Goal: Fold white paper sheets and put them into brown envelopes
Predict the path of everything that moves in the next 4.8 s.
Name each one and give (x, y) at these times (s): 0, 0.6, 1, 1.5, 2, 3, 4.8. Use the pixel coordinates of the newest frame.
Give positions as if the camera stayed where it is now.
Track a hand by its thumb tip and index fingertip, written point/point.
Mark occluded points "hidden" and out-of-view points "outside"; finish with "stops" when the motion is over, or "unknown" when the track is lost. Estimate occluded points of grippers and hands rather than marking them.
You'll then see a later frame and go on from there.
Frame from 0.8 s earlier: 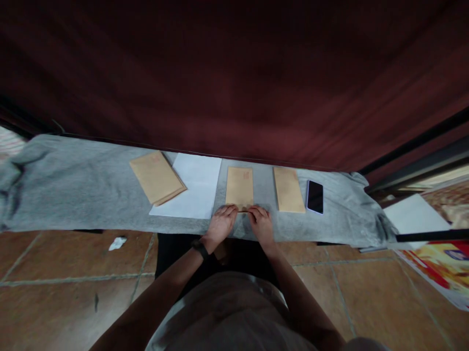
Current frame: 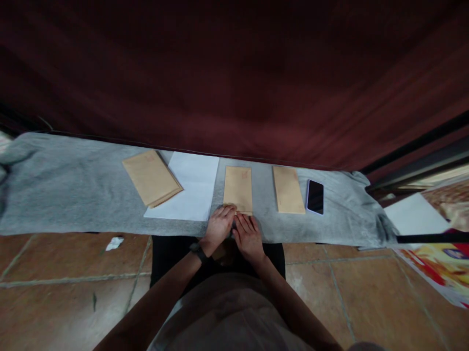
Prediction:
left hand: (233, 217)/(238, 211) (233, 229)/(238, 214) (238, 236)/(238, 215) (235, 229)/(234, 212) (252, 207)/(254, 195) (238, 227)/(244, 212) (238, 211)/(232, 201)
right hand: (235, 231)/(234, 217) (237, 231)/(234, 217) (240, 230)/(239, 216) (250, 227)/(249, 214) stops

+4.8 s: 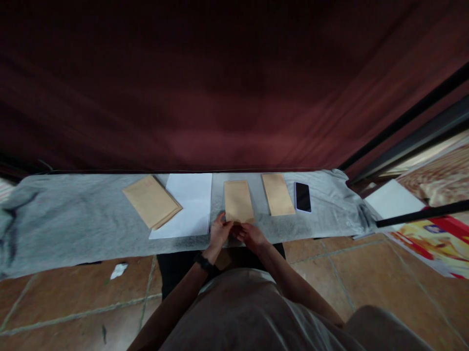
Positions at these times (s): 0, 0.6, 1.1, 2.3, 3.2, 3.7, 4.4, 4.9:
left hand: (235, 221)/(228, 212) (236, 229)/(235, 220) (247, 241)/(247, 226) (245, 220)/(248, 209) (244, 216)/(247, 204) (240, 243)/(240, 225) (235, 236)/(235, 225) (227, 223)/(225, 219)

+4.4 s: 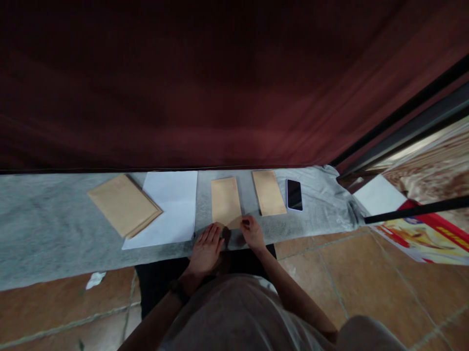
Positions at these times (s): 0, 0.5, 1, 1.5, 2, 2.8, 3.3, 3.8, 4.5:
brown envelope: (226, 202) (224, 203) (230, 205) (267, 185) (271, 193) stops
left hand: (222, 241)/(222, 228) (213, 228)/(211, 223) (232, 229)/(230, 229) (228, 230)/(227, 229) (228, 232)/(228, 231) (228, 234)/(229, 232) (227, 234)/(229, 232) (227, 237)/(230, 235) (184, 245)/(179, 232)
right hand: (240, 223)/(240, 220) (236, 222)/(238, 225) (239, 224)/(241, 231) (272, 205)/(274, 213) (276, 206)/(278, 214) unknown

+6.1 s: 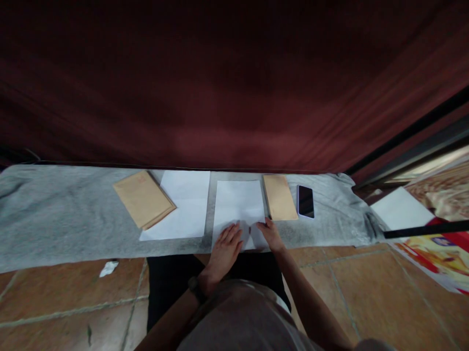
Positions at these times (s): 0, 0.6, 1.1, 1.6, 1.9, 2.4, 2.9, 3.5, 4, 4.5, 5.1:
white paper sheet: (239, 213) (238, 210) (238, 212) (255, 198) (263, 219) (243, 217) (238, 211) stops
left hand: (241, 242)/(243, 232) (236, 220)/(236, 205) (224, 211)/(218, 202) (250, 224)/(254, 217) (236, 218)/(229, 203) (222, 216)/(221, 216) (218, 213)/(220, 211) (247, 208)/(246, 198) (235, 193)/(231, 183) (235, 197)/(232, 188) (232, 238)/(226, 221)
right hand: (256, 223)/(255, 223) (240, 218)/(241, 206) (243, 218)/(245, 205) (249, 205)/(245, 199) (275, 208)/(265, 208) (265, 209)/(263, 207) (248, 213)/(248, 200) (242, 222)/(243, 208) (240, 220)/(243, 208) (241, 221)/(243, 208) (253, 229)/(255, 215)

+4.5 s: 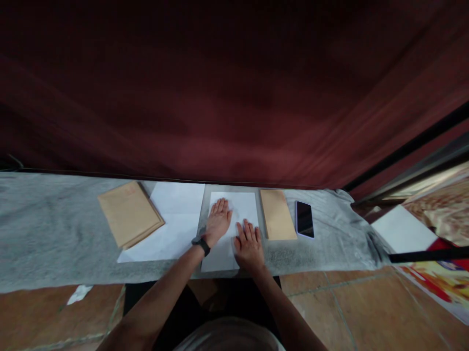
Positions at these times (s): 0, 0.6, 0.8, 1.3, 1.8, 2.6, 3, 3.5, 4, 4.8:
white paper sheet: (232, 229) (233, 229) (233, 229) (234, 230) (233, 230) (233, 229) (231, 233) (228, 238) (228, 238) (228, 228)
left hand: (230, 213)/(228, 202) (225, 260)/(220, 240) (225, 269)/(222, 246) (219, 269)/(226, 255) (209, 267)/(224, 254) (206, 266)/(223, 255) (203, 273)/(220, 262) (198, 276)/(212, 266) (200, 272)/(204, 267) (201, 236)/(202, 237)
right hand: (236, 240)/(238, 225) (249, 249)/(251, 234) (249, 257)/(253, 240) (243, 267)/(242, 250) (238, 241)/(234, 228) (237, 203)/(236, 193) (264, 261)/(251, 247) (260, 266)/(249, 260) (257, 265)/(250, 261) (253, 237)/(253, 242)

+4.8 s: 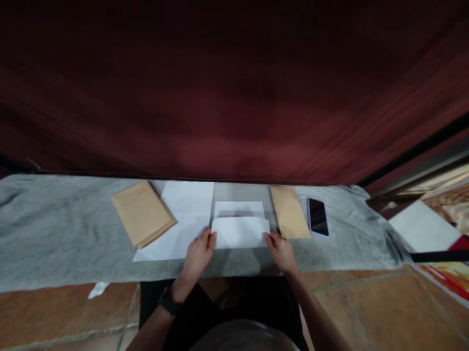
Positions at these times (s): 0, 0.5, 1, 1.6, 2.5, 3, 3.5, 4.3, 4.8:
left hand: (213, 235)/(213, 236) (216, 223)/(212, 226) (216, 216)/(213, 216) (218, 214)/(214, 214) (243, 224)/(241, 211) (237, 223)/(238, 210) (239, 221)/(237, 208) (238, 229)/(235, 215) (237, 229)/(234, 215)
right hand: (266, 235)/(265, 241) (264, 227)/(266, 230) (263, 218)/(266, 220) (248, 220)/(251, 206) (247, 226)/(245, 212) (243, 216)/(243, 205) (246, 217)/(249, 205) (247, 216)/(249, 204) (245, 228)/(248, 214)

